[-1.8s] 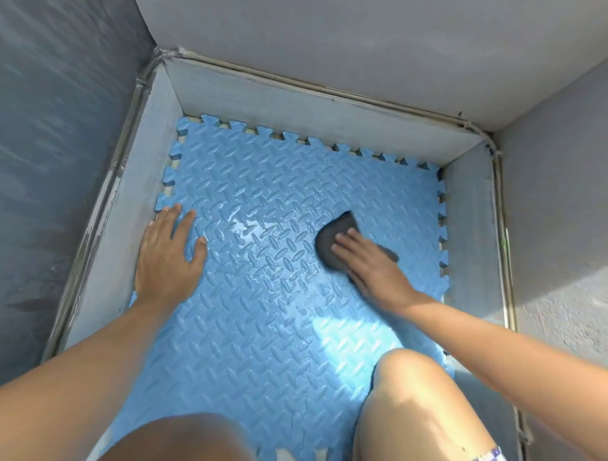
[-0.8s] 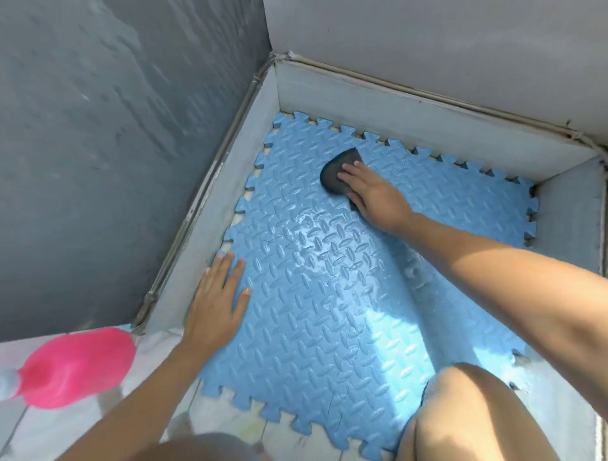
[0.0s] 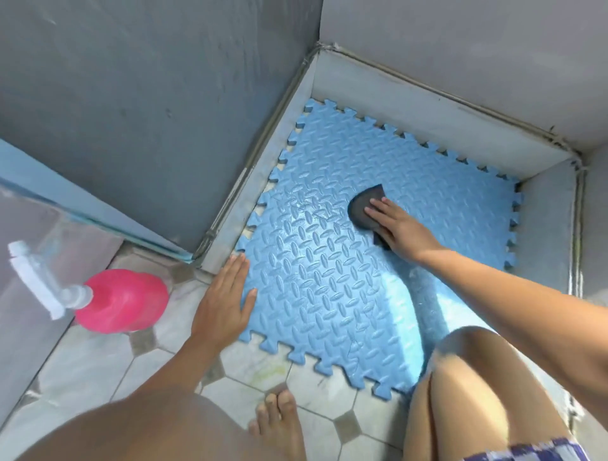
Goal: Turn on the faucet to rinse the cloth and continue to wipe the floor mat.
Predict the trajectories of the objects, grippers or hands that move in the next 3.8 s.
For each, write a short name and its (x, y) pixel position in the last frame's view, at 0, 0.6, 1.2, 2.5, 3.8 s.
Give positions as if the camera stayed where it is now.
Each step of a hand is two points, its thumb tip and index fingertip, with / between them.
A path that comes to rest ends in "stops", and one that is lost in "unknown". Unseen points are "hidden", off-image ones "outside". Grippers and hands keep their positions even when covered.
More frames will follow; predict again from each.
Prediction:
black and yellow cloth: (371, 211) (334, 258) (445, 320) (496, 241) (154, 338)
pink spray bottle: (119, 301) (119, 301) (119, 301) (119, 301) (82, 324)
left hand: (252, 288)/(244, 261) (256, 279)/(253, 257) (296, 255)/(289, 229) (297, 256)/(289, 229) (135, 317)/(77, 298)
right hand: (375, 226)/(369, 209) (315, 260)/(314, 241) (383, 306)/(397, 283) (462, 231)/(469, 219) (198, 306)/(202, 298)

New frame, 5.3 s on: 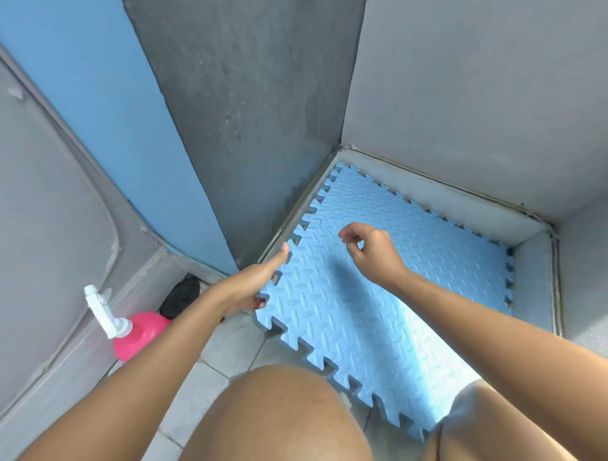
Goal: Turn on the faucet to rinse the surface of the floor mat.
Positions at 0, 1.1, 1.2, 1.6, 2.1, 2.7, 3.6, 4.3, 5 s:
blue foam floor mat: (385, 295) (341, 230) (341, 231) (343, 231) (334, 225) (349, 226) (348, 230) (338, 238) (337, 240)
left hand: (288, 239)/(293, 263) (312, 109)/(286, 127) (311, 106)/(285, 127) (311, 108)/(288, 128) (297, 48)/(292, 119) (297, 88)/(294, 130) (308, 114)/(281, 137) (307, 106)/(276, 133) (305, 107)/(279, 136)
right hand: (354, 243)/(342, 240) outside outside outside (395, 13)/(409, 10) (308, 233)/(338, 195) (375, 302)/(399, 295) (364, 43)/(376, 45) (366, 111)/(381, 108)

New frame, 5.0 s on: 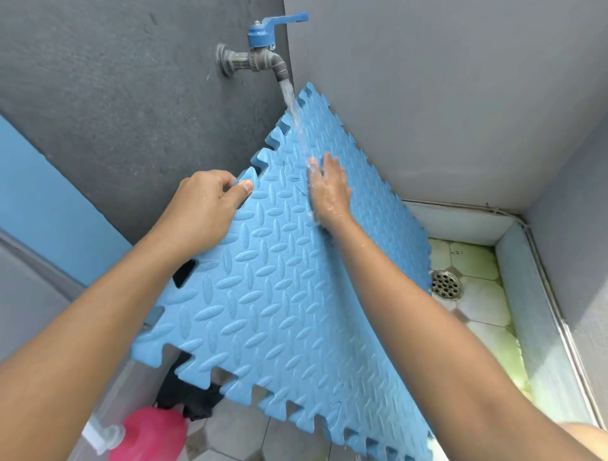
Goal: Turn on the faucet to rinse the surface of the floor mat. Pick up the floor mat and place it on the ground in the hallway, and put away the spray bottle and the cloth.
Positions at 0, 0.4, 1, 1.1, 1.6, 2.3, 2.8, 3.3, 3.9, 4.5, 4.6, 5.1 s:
blue foam floor mat: (318, 285) (312, 259) (314, 285) (314, 293) (329, 295) (336, 290) (312, 305) outside outside outside outside outside
left hand: (249, 178)/(232, 207) (246, 177)/(234, 206) (246, 180)/(233, 210) (246, 180)/(232, 209) (247, 180)/(238, 209) (257, 163)/(245, 193) outside unknown
right hand: (313, 161)/(328, 154) (325, 331)/(340, 294) (330, 150)/(323, 149) (349, 85)/(328, 111) (296, 12)/(285, 51) (331, 107)/(293, 96) outside unknown

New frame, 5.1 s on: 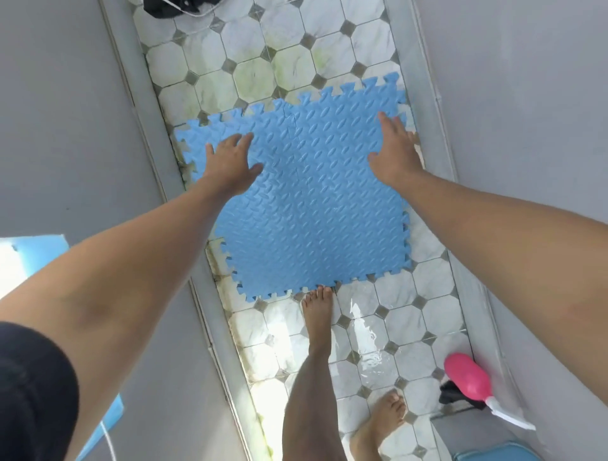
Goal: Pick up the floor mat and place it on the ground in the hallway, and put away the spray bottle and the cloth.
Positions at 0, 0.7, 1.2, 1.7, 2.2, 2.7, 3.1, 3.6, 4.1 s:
black and yellow cloth: (456, 394) (456, 394) (456, 394) (466, 397) outside outside hidden outside outside
pink spray bottle: (467, 376) (467, 376) (470, 378) (462, 369) (522, 458) outside outside outside outside
left hand: (261, 164)/(249, 134) (465, 383)/(459, 347) (489, 426)/(500, 398) (488, 406)/(494, 394) outside unknown
right hand: (376, 153)/(384, 113) (468, 411)/(466, 402) (461, 425)/(456, 424) (463, 400)/(457, 400) outside unknown

